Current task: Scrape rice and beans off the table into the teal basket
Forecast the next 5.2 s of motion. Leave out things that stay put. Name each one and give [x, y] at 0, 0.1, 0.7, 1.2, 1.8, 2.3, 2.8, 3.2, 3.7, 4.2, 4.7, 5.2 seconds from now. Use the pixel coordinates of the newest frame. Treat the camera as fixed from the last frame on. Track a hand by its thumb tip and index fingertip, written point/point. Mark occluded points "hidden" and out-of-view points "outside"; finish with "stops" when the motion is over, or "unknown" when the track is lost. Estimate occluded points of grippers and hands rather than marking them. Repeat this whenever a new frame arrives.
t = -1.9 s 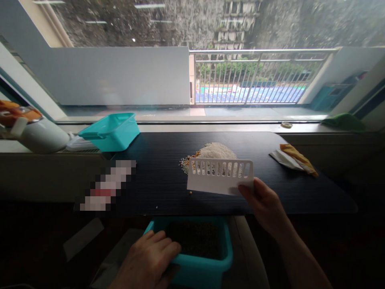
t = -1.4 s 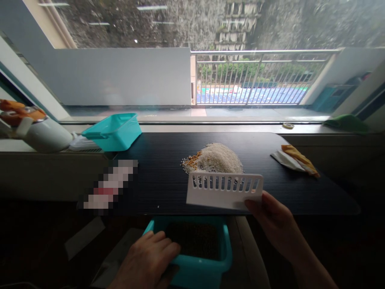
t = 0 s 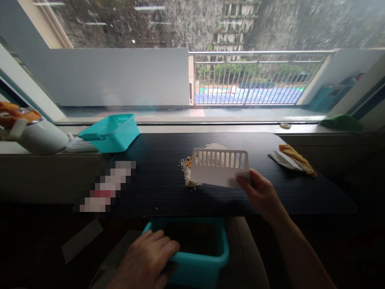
white slotted plastic scraper: [220, 167] [219, 169] [209, 177] [191, 193] [233, 175] [225, 165] [225, 168] [223, 177] [224, 199] [234, 152] [226, 158] [225, 161]
teal basket with dark beans: [187, 249] [187, 249] [186, 250] [177, 249] [179, 247] [186, 247] stops
left hand: [165, 260]/[174, 260] [165, 260]/[174, 259] [162, 262]/[174, 259] [153, 262]/[165, 259] [156, 259]/[170, 255] [164, 257]/[174, 255] [162, 259]/[173, 257] [161, 261]/[173, 259] [162, 261]/[172, 259] [162, 259]/[175, 255] [162, 260]/[173, 258] [161, 258]/[173, 258]
right hand: [237, 177]/[235, 176] [237, 178]/[235, 176] [227, 185]/[226, 185] [212, 208]/[207, 204] [243, 195]/[243, 193] [239, 179]/[238, 177] [239, 183]/[238, 181] [240, 192]/[237, 189] [247, 204]/[241, 200] [247, 164]/[246, 164] [241, 169]/[240, 168] [241, 173]/[239, 171]

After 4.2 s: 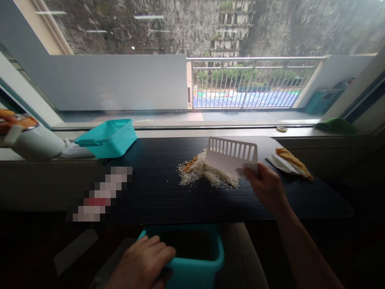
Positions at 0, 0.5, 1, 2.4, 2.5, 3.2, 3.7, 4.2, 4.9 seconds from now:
white slotted plastic scraper: [232, 157] [223, 163] [222, 166] [224, 197] [224, 209] [227, 166] [221, 166] [219, 169] [210, 192]
left hand: [158, 270]/[172, 266] [158, 272]/[170, 269] [157, 270]/[169, 269] [157, 271]/[170, 267] [159, 271]/[169, 268] [154, 269]/[169, 265] [156, 266]/[172, 258] [156, 266]/[170, 260] [155, 267]/[167, 265]
right hand: [244, 169]/[243, 168] [238, 174]/[237, 173] [238, 178]/[236, 176] [243, 210]/[238, 201] [245, 221]/[239, 212] [236, 182]/[236, 180] [233, 179]/[232, 176] [231, 183]/[230, 180] [229, 203]/[225, 196]

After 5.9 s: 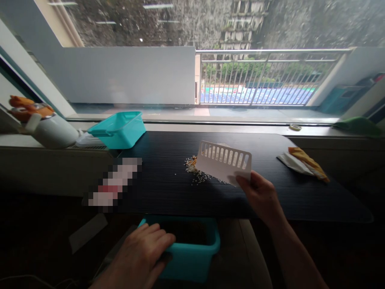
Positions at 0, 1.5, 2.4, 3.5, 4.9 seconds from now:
white slotted plastic scraper: [224, 163] [221, 170] [219, 174] [215, 193] [222, 159]
right hand: [236, 177]/[234, 175] [237, 183]/[234, 179] [235, 186]/[233, 181] [233, 209]/[230, 200] [233, 175]/[232, 174]

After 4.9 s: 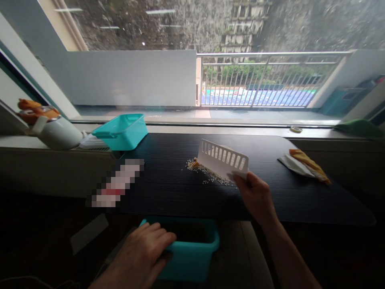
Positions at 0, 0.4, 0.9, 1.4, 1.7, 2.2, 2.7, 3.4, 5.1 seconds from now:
white slotted plastic scraper: [223, 161] [225, 165] [231, 178] [204, 194] [210, 191] [225, 166] [222, 166] [224, 169] [232, 159]
teal basket with dark beans: [179, 245] [179, 245] [182, 246] [174, 251] [167, 245] [173, 245] [175, 245] [176, 248] [181, 249]
left hand: [159, 253]/[173, 249] [161, 250]/[174, 246] [163, 253]/[175, 249] [150, 259]/[165, 255] [148, 255]/[161, 249] [153, 251]/[168, 244] [155, 253]/[170, 245] [155, 256]/[171, 245] [155, 267]/[172, 258]
right hand: [234, 176]/[233, 176] [237, 181]/[235, 178] [245, 198]/[243, 191] [223, 212]/[216, 206] [229, 205]/[223, 201] [238, 182]/[236, 180] [234, 179]/[232, 177] [239, 186]/[236, 182] [242, 176]/[241, 172]

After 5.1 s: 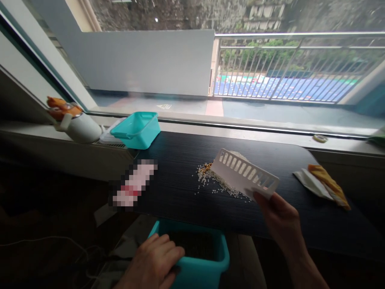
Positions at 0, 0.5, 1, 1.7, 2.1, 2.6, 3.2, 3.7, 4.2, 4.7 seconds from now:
white slotted plastic scraper: [244, 173] [232, 169] [230, 175] [231, 180] [230, 182] [203, 201] [229, 181] [229, 174] [228, 179] [170, 195]
teal basket with dark beans: [189, 254] [186, 250] [189, 248] [188, 248] [188, 250] [177, 244] [181, 245] [181, 245] [178, 245] [151, 243]
left hand: [166, 267]/[181, 263] [165, 256]/[181, 252] [171, 254]/[187, 248] [172, 249]/[187, 247] [169, 253]/[185, 251] [160, 244]/[176, 242] [164, 246]/[178, 248] [166, 244]/[179, 247] [160, 244]/[178, 242] [133, 247]/[148, 245]
right hand: [253, 194]/[251, 187] [242, 183]/[241, 178] [243, 189]/[240, 184] [245, 195]/[242, 189] [244, 196]/[242, 190] [223, 212]/[218, 210] [243, 194]/[240, 189] [243, 188]/[240, 183] [243, 193]/[240, 187] [189, 202]/[185, 206]

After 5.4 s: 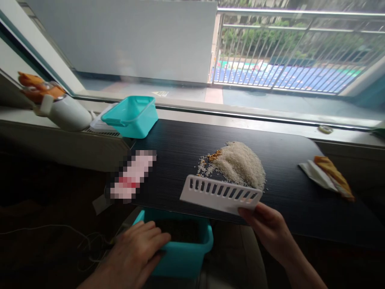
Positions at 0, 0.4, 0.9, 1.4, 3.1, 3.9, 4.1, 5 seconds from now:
white slotted plastic scraper: [221, 195] [231, 171] [225, 176] [226, 208] [238, 148] [243, 168] [243, 170] [246, 177]
teal basket with dark beans: [174, 240] [196, 249] [197, 259] [191, 259] hidden hidden hidden [203, 260]
pile of rice and beans: [235, 165] [237, 163] [238, 164] [238, 168] [234, 170] [237, 166] [237, 166] [239, 174]
left hand: [155, 247]/[167, 245] [173, 260]/[189, 261] [175, 272]/[185, 282] [169, 278]/[182, 284] unknown
right hand: [239, 211]/[233, 203] [246, 187]/[242, 181] [242, 192]/[238, 188] [249, 221]/[239, 213] [252, 162]/[247, 161] [260, 181]/[254, 176] [261, 185]/[254, 178] [266, 195]/[259, 186]

